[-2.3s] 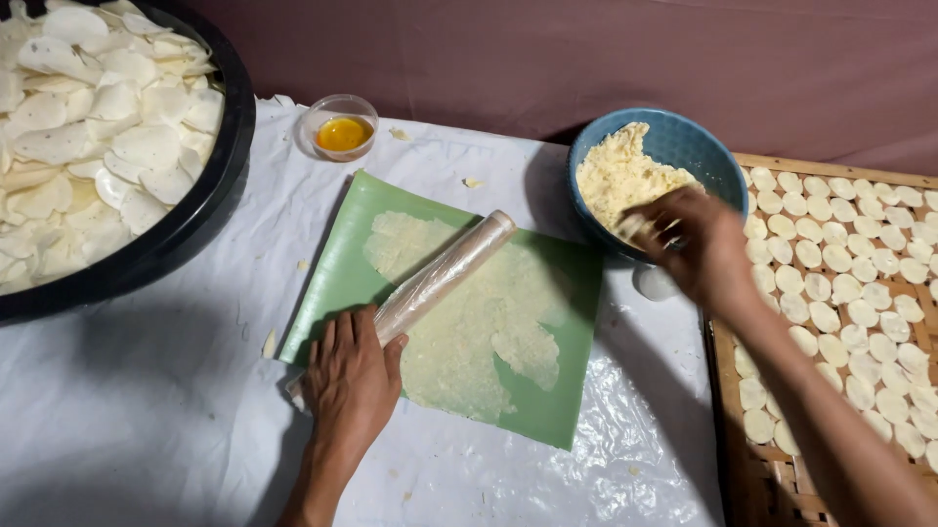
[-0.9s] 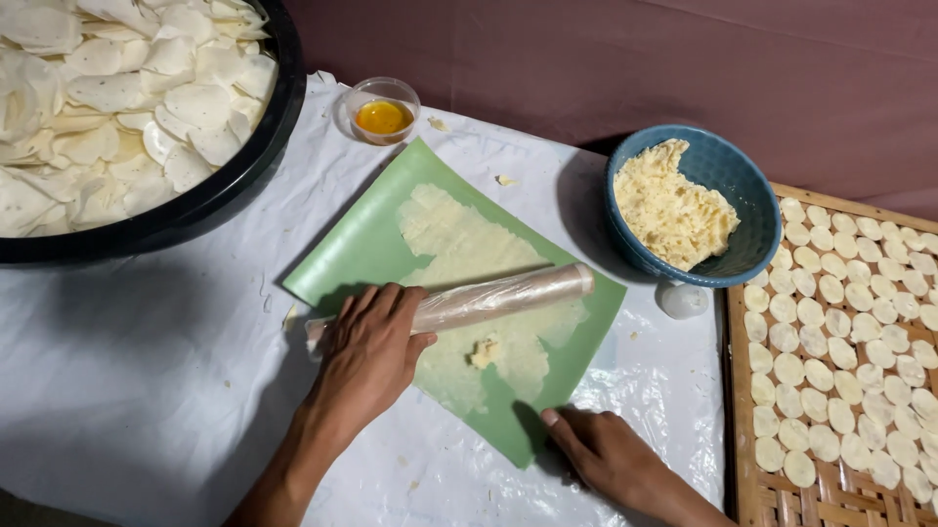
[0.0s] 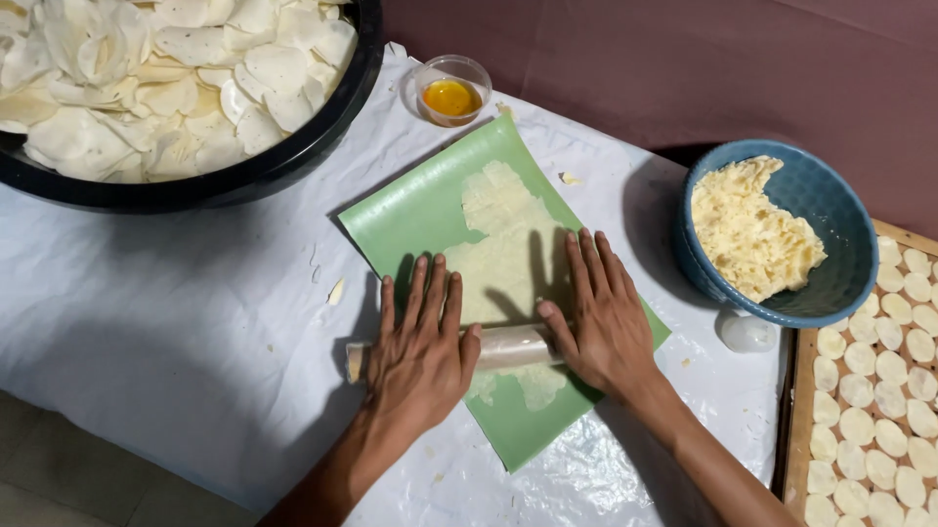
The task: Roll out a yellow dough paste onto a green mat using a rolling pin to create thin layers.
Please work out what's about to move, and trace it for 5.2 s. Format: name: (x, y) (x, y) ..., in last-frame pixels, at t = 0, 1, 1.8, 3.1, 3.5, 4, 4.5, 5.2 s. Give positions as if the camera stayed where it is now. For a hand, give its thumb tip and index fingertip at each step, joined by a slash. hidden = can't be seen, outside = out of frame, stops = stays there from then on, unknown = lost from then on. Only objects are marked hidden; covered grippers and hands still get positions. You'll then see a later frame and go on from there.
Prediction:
plastic-wrapped rolling pin: (487, 348) (499, 389) (500, 381) (470, 372) (395, 311) (398, 273) (580, 224) (534, 186)
left hand: (476, 327)/(457, 278) (487, 412)/(462, 347) (499, 396)/(461, 328) (400, 394)/(456, 357) (373, 392)/(327, 337) (424, 329)/(392, 298) (530, 371)/(489, 366) (494, 345)/(464, 297)
right hand: (536, 303)/(569, 239) (550, 418)/(585, 335) (560, 405)/(586, 322) (614, 275)/(632, 253) (449, 101)/(466, 88) (502, 137)/(515, 150) (596, 136)/(592, 161) (492, 260)/(506, 287)

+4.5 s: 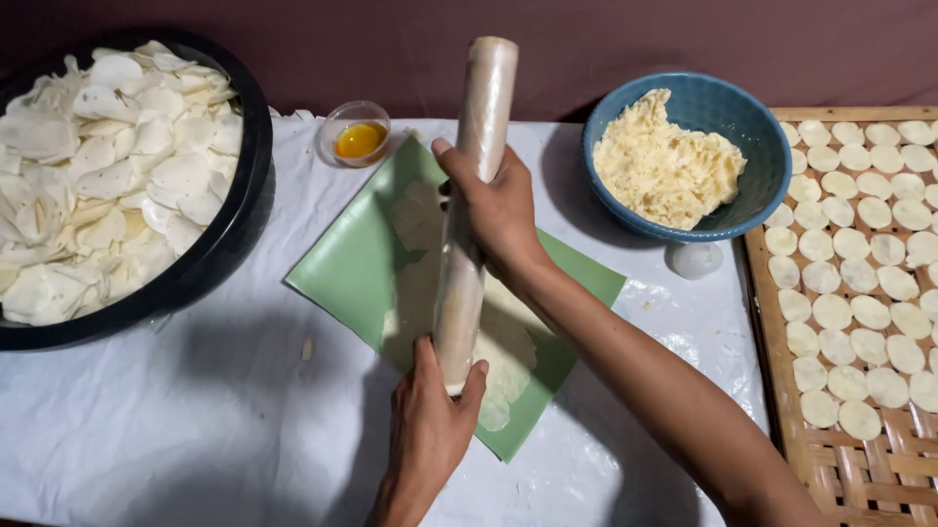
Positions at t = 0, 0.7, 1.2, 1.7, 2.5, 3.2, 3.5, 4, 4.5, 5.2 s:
plastic-wrapped rolling pin: (471, 220) (414, 202) (434, 286) (423, 301) (436, 287) (436, 286) (436, 286) (442, 293) (461, 320) (468, 358)
small lump of yellow dough: hidden hidden hidden hidden hidden hidden (669, 98) (474, 351) (487, 359) (483, 387)
left hand: (483, 366)/(445, 374) (428, 353)/(397, 318) (369, 399)/(357, 351) (379, 376)/(357, 349) (424, 325)/(416, 288) (426, 323)/(419, 285) (431, 321)/(418, 281) (427, 330)/(420, 285) (447, 353)/(445, 312) (477, 336)/(462, 294)
right hand: (438, 142)/(457, 162) (389, 280)/(423, 299) (579, 338)/(554, 324) (577, 297)/(584, 269) (660, 108)/(655, 97) (652, 131)/(651, 114) (671, 96)/(692, 103) (509, 350)/(523, 341) (523, 351)/(542, 355) (511, 267)/(524, 259)

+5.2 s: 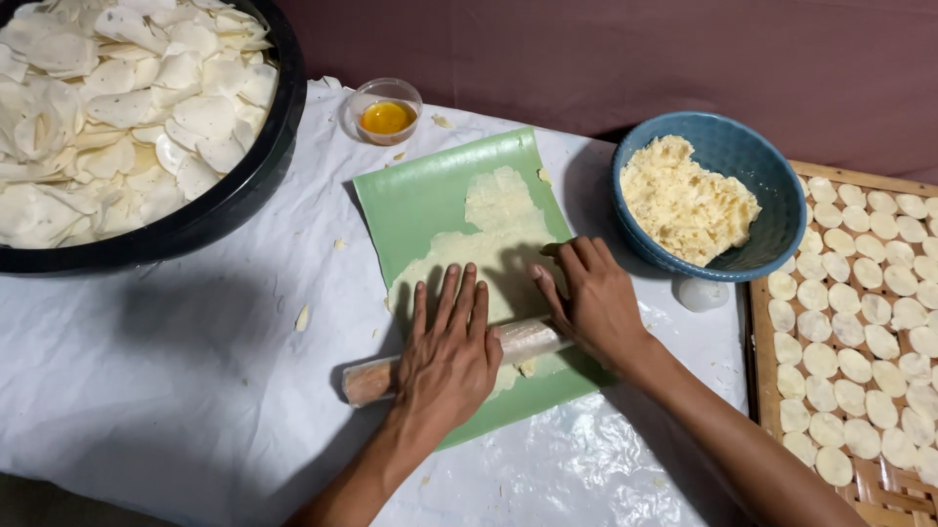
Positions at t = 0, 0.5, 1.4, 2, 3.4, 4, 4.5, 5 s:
plastic-wrapped rolling pin: (481, 351) (477, 340) (478, 382) (477, 345) (482, 353) (446, 336) (510, 362) (511, 393)
small lump of yellow dough: (528, 366) (528, 366) (528, 366) (528, 366) (555, 392) (589, 346) (558, 376) (565, 383)
left hand: (493, 331)/(483, 287) (505, 319)/(484, 273) (531, 407)/(496, 342) (511, 328)/(481, 279) (503, 351)/(485, 308) (465, 356)/(442, 319) (528, 385)/(511, 349) (530, 410)/(545, 356)
right hand: (538, 268)/(550, 263) (528, 276)/(542, 217) (546, 357)/(557, 292) (532, 303)/(542, 243) (572, 421)/(563, 396) (606, 368)/(595, 351) (582, 413)/(566, 380) (574, 322)/(581, 281)

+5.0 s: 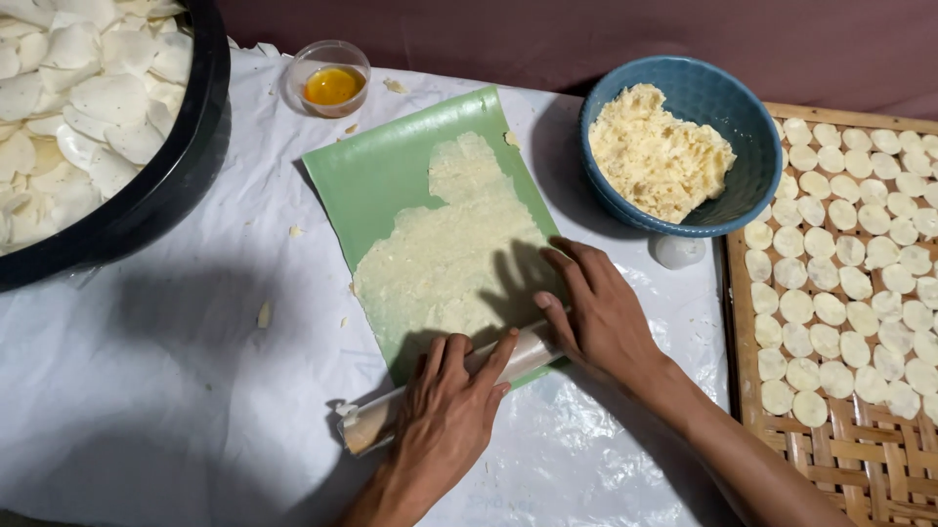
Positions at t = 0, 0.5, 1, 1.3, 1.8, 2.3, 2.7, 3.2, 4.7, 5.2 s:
plastic-wrapped rolling pin: (481, 373) (474, 354) (475, 327) (476, 314) (442, 329) (444, 333) (506, 361) (521, 349) (520, 354) (518, 370)
green mat with thin dough layer: (448, 252) (448, 252) (448, 252) (448, 252) (461, 259) (476, 275) (442, 328) (436, 341) stops
small lump of yellow dough: (536, 358) (542, 363) (542, 363) (548, 350) (592, 336) (592, 336) (592, 336) (592, 336) hidden hidden
left hand: (503, 388)/(514, 331) (510, 356)/(502, 296) (498, 345)/(477, 311) (480, 340)/(451, 324) (445, 358)/(433, 311) (445, 365)/(430, 314) (515, 395)/(514, 344) (533, 375)/(543, 321) (540, 397)/(529, 320) (550, 456)/(526, 358)
right hand: (539, 295)/(545, 251) (533, 281)/(533, 224) (602, 353)/(630, 324) (553, 355)/(557, 343) (598, 351)/(623, 333) (644, 304)/(642, 277) (624, 289)/(605, 270) (576, 416)/(598, 353) (585, 433)/(600, 363) (566, 402)/(597, 328)

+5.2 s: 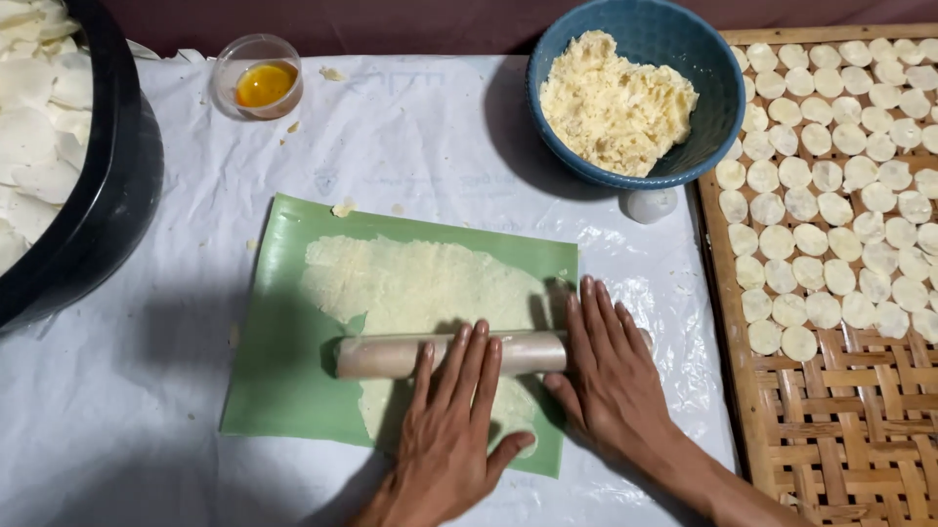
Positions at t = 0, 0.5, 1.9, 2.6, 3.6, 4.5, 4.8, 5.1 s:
plastic-wrapped rolling pin: (492, 353) (494, 374) (225, 340) (245, 340) (312, 295) (397, 243) (419, 258) (520, 324)
green mat with thin dough layer: (406, 334) (406, 334) (411, 304) (454, 264) (444, 277) (426, 248) stops
left hand: (536, 434)/(497, 340) (486, 375)/(454, 309) (247, 423)/(213, 393) (253, 413)/(243, 381) (306, 375)/(282, 337) (377, 318)/(363, 280) (466, 376)/(376, 294) (447, 346)/(462, 331)
right hand: (546, 376)/(568, 297) (555, 422)/(564, 347) (412, 497)/(370, 456) (594, 367)/(574, 324) (533, 263)/(530, 261) (595, 68)/(596, 8) (581, 63)/(598, 59) (609, 43)/(620, 44)

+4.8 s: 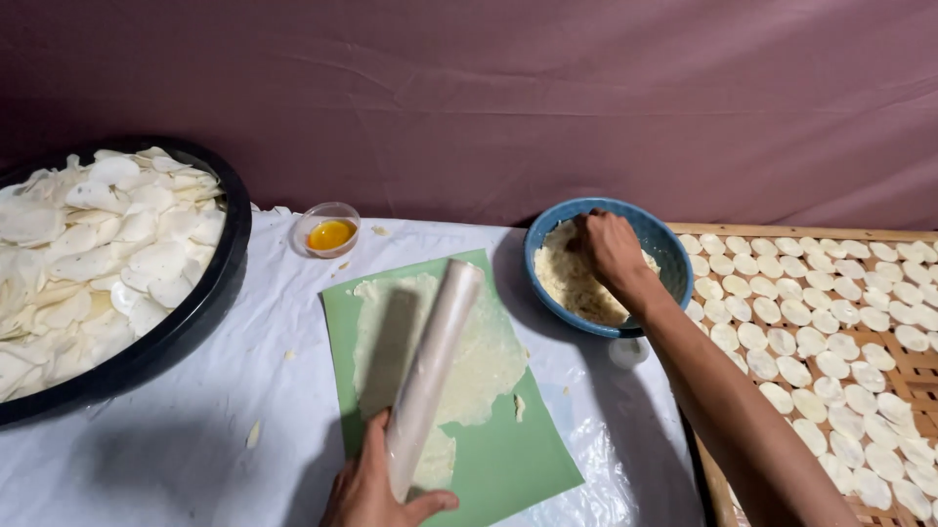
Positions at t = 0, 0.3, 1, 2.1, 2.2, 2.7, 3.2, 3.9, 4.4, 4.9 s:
plastic-wrapped rolling pin: (428, 384) (511, 455) (491, 488) (452, 357) (453, 358) (460, 369) (466, 364) (460, 352) (459, 347) (465, 347)
green mat with thin dough layer: (443, 391) (443, 391) (443, 391) (443, 391) (443, 391) (443, 391) (443, 391) (443, 391) (437, 376) (429, 369)
small lump of yellow dough: hidden hidden hidden (502, 371) (503, 375) (498, 394) (498, 394) (502, 391) (508, 369) (503, 370)
left hand: (458, 505)/(385, 414) (442, 470)/(458, 456) (483, 452)/(486, 475) (450, 408)/(405, 380) (455, 398)/(419, 359) (458, 394)/(449, 352) (452, 346)/(442, 313) (461, 374)/(438, 352) (462, 369)/(441, 346) (468, 349)/(465, 338)
right hand: (570, 241)/(583, 240) (593, 229)/(602, 230) (608, 211)/(607, 213) (525, 397)/(503, 364) (531, 396)/(525, 369) (527, 435)/(540, 438) (533, 352)/(540, 354) (508, 401)/(515, 393) (547, 396)/(517, 363) (514, 409)/(510, 360)

